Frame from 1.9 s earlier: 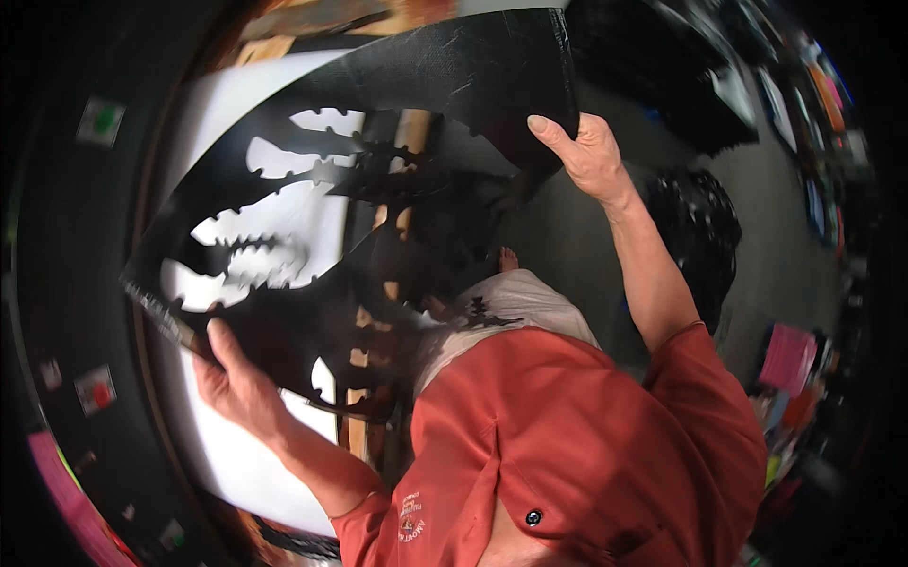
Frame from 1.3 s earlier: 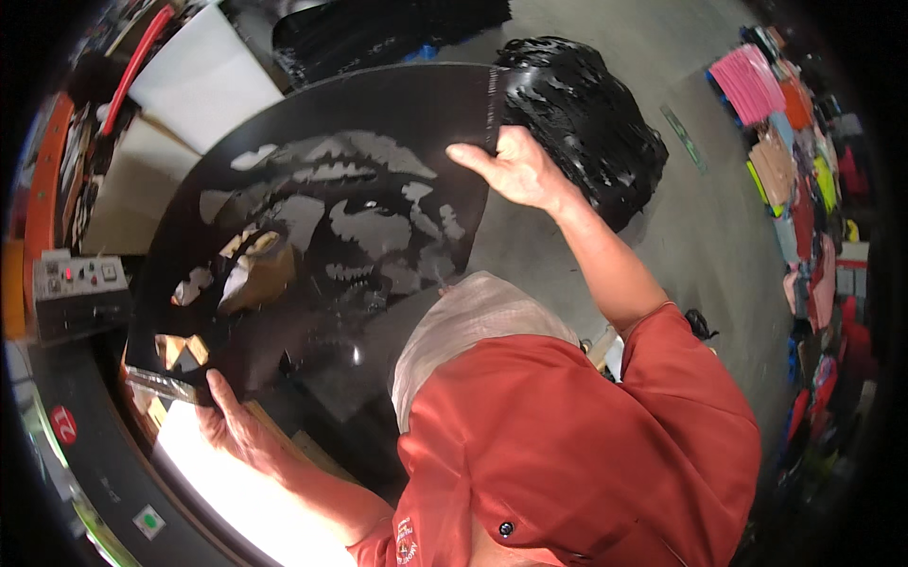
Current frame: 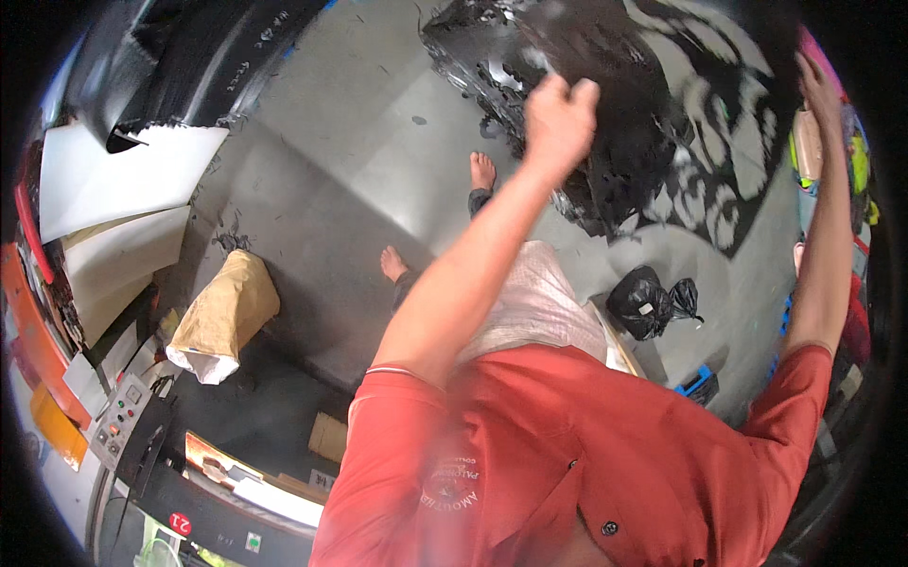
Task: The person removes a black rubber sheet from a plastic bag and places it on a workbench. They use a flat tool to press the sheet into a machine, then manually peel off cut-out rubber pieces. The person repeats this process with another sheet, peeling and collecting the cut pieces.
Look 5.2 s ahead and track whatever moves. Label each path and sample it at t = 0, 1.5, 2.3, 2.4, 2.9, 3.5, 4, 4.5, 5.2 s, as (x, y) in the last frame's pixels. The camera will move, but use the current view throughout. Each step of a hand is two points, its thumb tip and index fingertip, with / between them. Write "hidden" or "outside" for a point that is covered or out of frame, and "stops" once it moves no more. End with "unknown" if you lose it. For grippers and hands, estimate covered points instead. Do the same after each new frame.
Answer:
black rubber sheet with cut-out holes: (667, 113) (555, 31) stops
left hand: (582, 91)/(572, 99) outside unknown
right hand: (776, 41)/(780, 36) (471, 110)/(474, 115) outside outside unknown

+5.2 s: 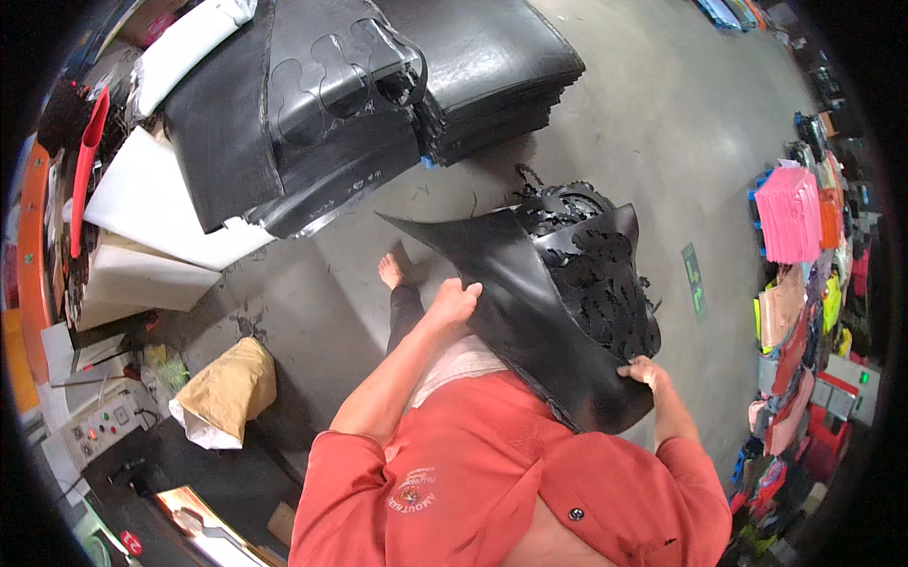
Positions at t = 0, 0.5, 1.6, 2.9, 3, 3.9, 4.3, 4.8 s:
plain black rubber sheet: (532, 319) (524, 383) (296, 458) outside outside (271, 556) (275, 556) (261, 560)
left hand: (477, 285)/(468, 292) (464, 326)/(466, 329) (247, 549)/(259, 539) outside outside outside outside outside
right hand: (620, 372)/(631, 366) (588, 321)/(599, 321) (254, 375)/(275, 366) (225, 547)/(231, 545) (219, 548)/(224, 545) (207, 534)/(203, 522) (205, 534)/(202, 524) (199, 523)/(176, 512)

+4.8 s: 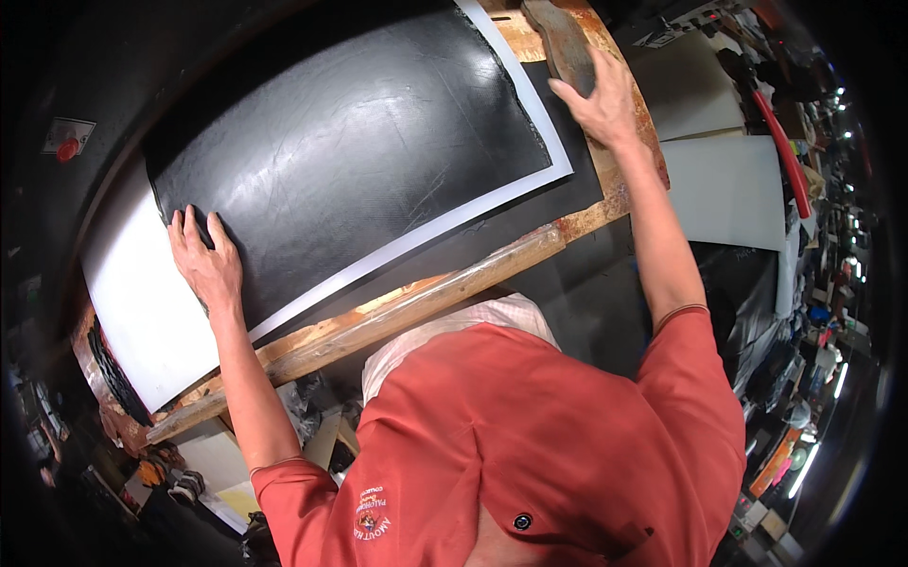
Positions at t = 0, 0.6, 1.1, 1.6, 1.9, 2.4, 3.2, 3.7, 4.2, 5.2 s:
plain black rubber sheet: (355, 156) (339, 169) stops
sole-shaped metal cutting die: (565, 45) (579, 65) (211, 202) (202, 203) (202, 218) (207, 258) hidden hidden (209, 236) (258, 145)
wooden sliding tray with white cutting board: (355, 213) (355, 213) (355, 213) (355, 213) (355, 213) (277, 264) (296, 282) (293, 282) (253, 284) (232, 250)
left hand: (211, 218)/(189, 207) (196, 228)/(181, 214) (170, 254)/(166, 230) (173, 251)/(168, 225) (191, 296)/(187, 277) (290, 324)/(285, 334) (258, 303)/(259, 321) (260, 302)/(259, 319) (265, 311)/(266, 319) (218, 267)/(198, 247)
right hand: (547, 84)/(582, 44) (577, 78)/(578, 47) (243, 262)/(220, 186) (221, 256)/(203, 196) (236, 278)/(213, 206) (224, 280)/(207, 227) (404, 213)/(415, 215) (401, 213)/(410, 208) (287, 255)/(282, 207) (300, 210)/(275, 153)

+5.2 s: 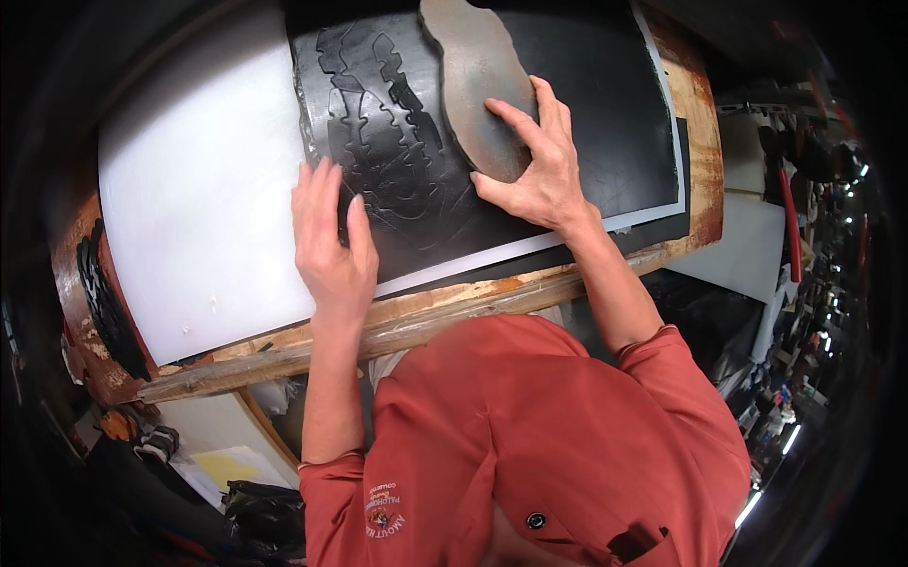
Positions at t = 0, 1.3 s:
wooden sliding tray with white cutting board: (390, 191) (413, 236)
left hand: (352, 206)/(339, 171) (348, 245)/(336, 266)
right hand: (485, 175)/(490, 104) (564, 179)/(569, 188)

